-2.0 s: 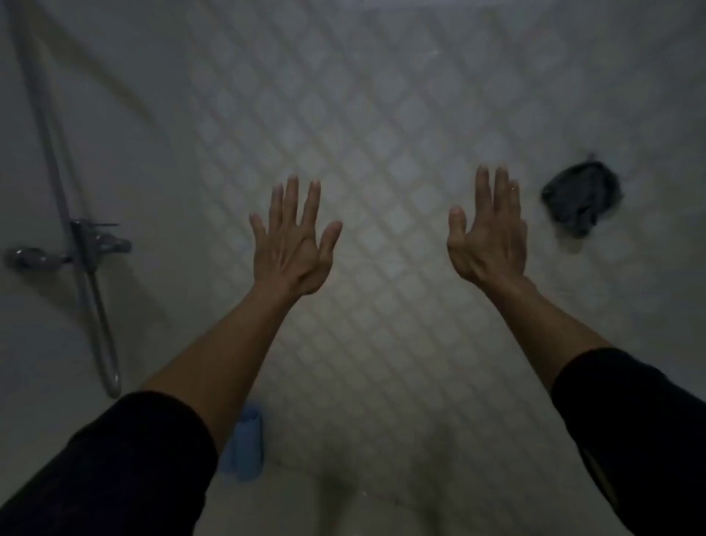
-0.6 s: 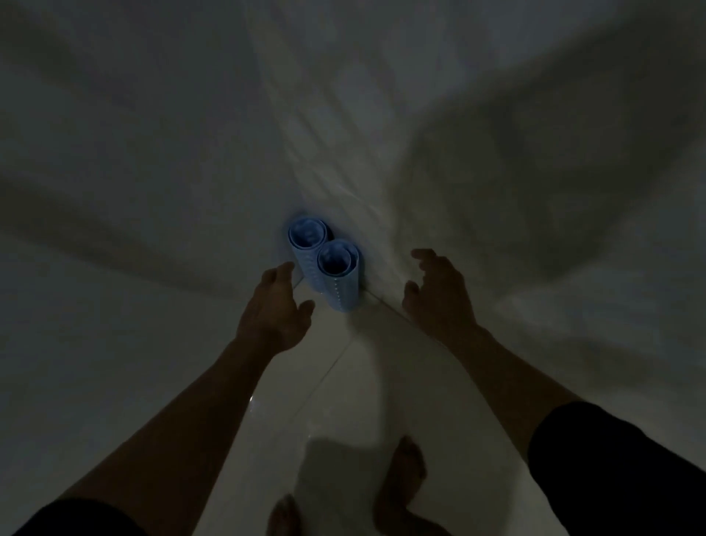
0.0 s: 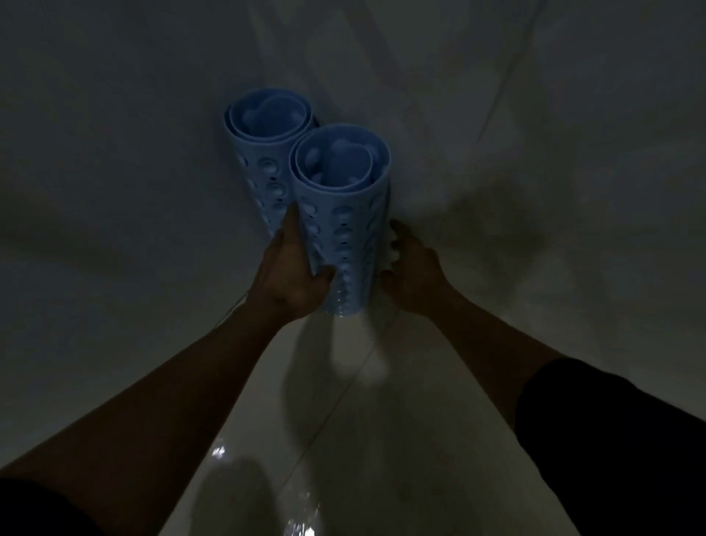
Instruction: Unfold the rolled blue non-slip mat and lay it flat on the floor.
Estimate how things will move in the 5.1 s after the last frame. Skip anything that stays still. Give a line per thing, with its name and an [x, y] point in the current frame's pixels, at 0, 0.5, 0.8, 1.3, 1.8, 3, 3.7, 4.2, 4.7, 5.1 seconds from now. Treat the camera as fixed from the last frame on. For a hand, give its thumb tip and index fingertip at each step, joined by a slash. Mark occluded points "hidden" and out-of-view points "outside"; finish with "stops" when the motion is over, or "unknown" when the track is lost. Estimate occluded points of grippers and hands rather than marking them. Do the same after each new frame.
blue non-slip mat: [343, 221] [352, 228] [369, 264] [538, 340] outside outside outside outside outside outside
left hand: [335, 263]/[307, 200] [349, 265]/[318, 213] [371, 280]/[366, 243] [623, 380]/[562, 301] outside outside outside outside outside outside
right hand: [381, 259]/[388, 229] [356, 289]/[379, 245] [378, 325]/[395, 260] [594, 497]/[651, 410] outside outside outside outside outside outside

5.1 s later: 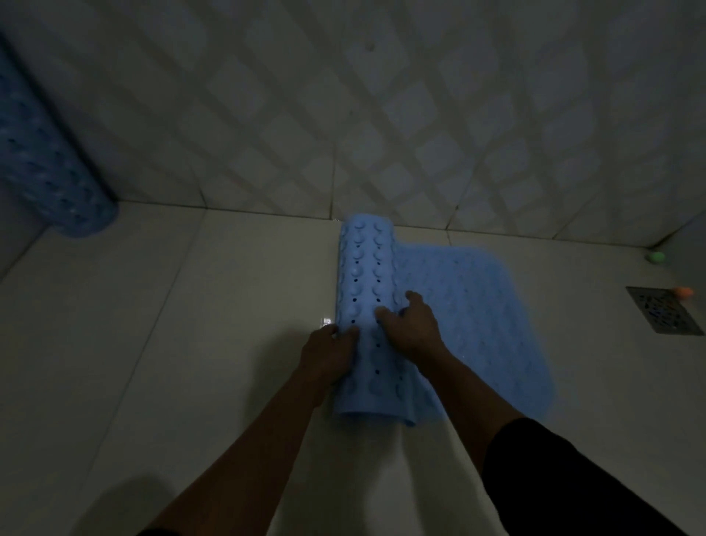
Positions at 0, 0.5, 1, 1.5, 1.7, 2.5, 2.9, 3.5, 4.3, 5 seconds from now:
blue non-slip mat: [430, 323] [412, 325] [402, 324] [375, 324] [364, 323] [361, 323] [367, 312] stops
left hand: [361, 323]/[353, 328] [306, 329]/[288, 331] [287, 346]/[256, 337] [215, 361]/[210, 333] [204, 348]/[213, 339] [204, 352]/[192, 327] [232, 313]/[216, 285] [267, 277]/[257, 251] [268, 276]/[259, 251] [423, 286]/[413, 261]
right hand: [371, 305]/[404, 294] [315, 321]/[342, 298] [275, 310]/[288, 290] [231, 325]/[231, 288] [204, 311]/[213, 282] [233, 323]/[234, 301] [275, 284]/[277, 262] [289, 276]/[296, 249] [290, 279]/[297, 253] [444, 281]/[458, 259]

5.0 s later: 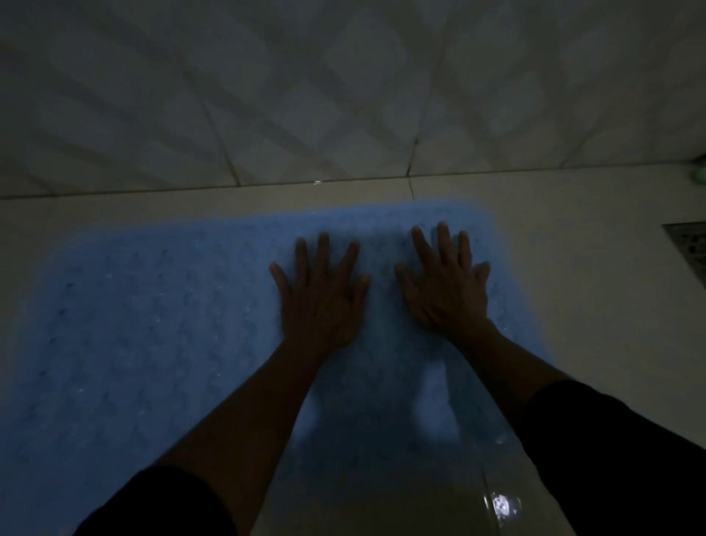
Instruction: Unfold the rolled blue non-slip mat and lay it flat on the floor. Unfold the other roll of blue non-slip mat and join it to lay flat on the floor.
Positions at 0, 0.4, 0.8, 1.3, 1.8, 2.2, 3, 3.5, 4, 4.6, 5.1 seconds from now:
left hand: [366, 277]/[351, 238] [377, 263]/[364, 228] [377, 264]/[365, 229] [377, 264]/[362, 230] [382, 380]/[366, 330] [382, 382]/[365, 331] [103, 416]/[77, 373] [109, 384]/[86, 345] [114, 386]/[87, 345] [21, 357]/[42, 335] outside
right hand: [399, 263]/[420, 225] [400, 262]/[417, 226] [400, 266]/[418, 230] [401, 265]/[420, 231] [405, 374]/[428, 325] [402, 376]/[426, 326] [156, 405]/[168, 340] [138, 385]/[149, 328] [141, 386]/[152, 332] [73, 342]/[116, 331] outside

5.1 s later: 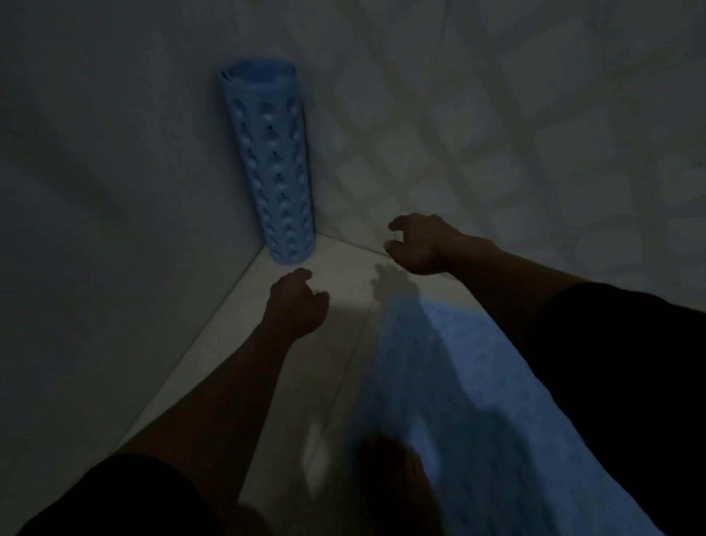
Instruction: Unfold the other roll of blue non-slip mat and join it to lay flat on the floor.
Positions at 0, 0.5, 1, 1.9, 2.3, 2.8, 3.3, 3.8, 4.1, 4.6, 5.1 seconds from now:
blue non-slip mat: [274, 164] [272, 152] [276, 158] [569, 94] outside outside outside outside outside outside outside
left hand: [328, 289]/[307, 271] [279, 157]/[241, 131] [288, 147]/[256, 128] outside outside outside outside outside outside outside outside
right hand: [384, 239]/[391, 218] [297, 177]/[324, 145] [283, 184]/[299, 159] [596, 136]/[617, 74] outside outside outside outside outside outside outside

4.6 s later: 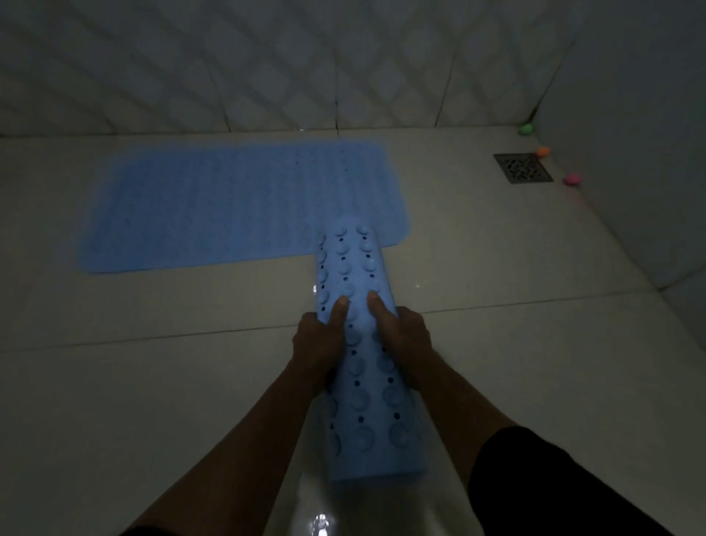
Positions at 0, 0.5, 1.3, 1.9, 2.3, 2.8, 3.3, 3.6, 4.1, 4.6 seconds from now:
blue non-slip mat: [361, 345] [409, 352] [381, 352] [376, 348] [362, 352] [347, 356] [323, 357] [322, 359] [313, 355] [296, 356]
left hand: [349, 297]/[346, 311] [415, 319]/[397, 324] [352, 318]/[341, 325] [353, 329]/[341, 328] [320, 330]/[308, 332] [261, 335]/[253, 347] [205, 349]/[210, 359] [189, 362]/[206, 386] [173, 361]/[164, 367] [145, 364]/[117, 358]
right hand: [367, 292]/[367, 313] [419, 305]/[422, 315] [392, 325]/[404, 310] [362, 322]/[387, 297] [343, 329]/[360, 308] [267, 350]/[307, 313] [215, 364]/[258, 317] [179, 377]/[229, 319] [181, 346]/[225, 312] [156, 351]/[186, 327]

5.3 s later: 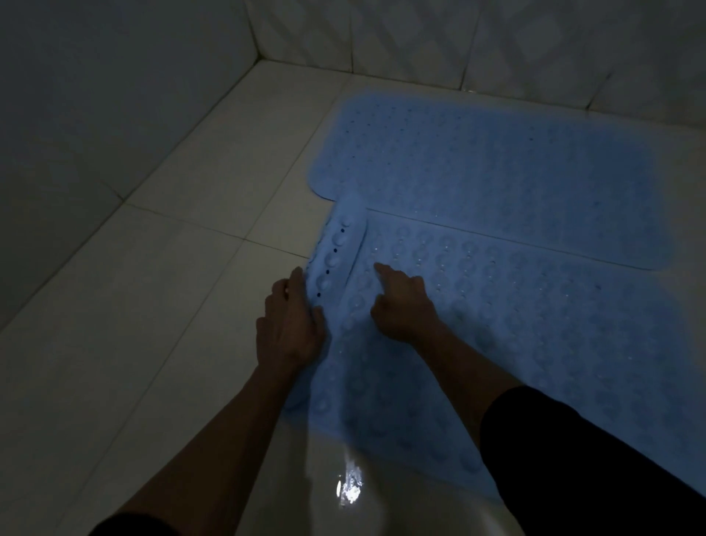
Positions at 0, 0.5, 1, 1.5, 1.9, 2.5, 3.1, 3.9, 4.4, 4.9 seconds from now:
blue non-slip mat: [491, 354] [465, 344] [443, 338] stops
left hand: [321, 308]/[301, 272] [281, 275]/[256, 234] [336, 274]/[322, 245] [346, 246]/[335, 218] [346, 245]/[333, 218] [346, 244]/[334, 218] [322, 327]/[306, 293] [320, 325]/[305, 291] [384, 344]/[364, 307] [557, 415]/[544, 363]
right hand: [376, 300]/[378, 263] [374, 308]/[372, 273] [364, 289]/[378, 251] [360, 256]/[370, 222] [363, 257]/[373, 224] [364, 256]/[373, 228] [347, 357]/[356, 309] [346, 351]/[353, 310] [418, 378]/[425, 337] [582, 430]/[601, 383]

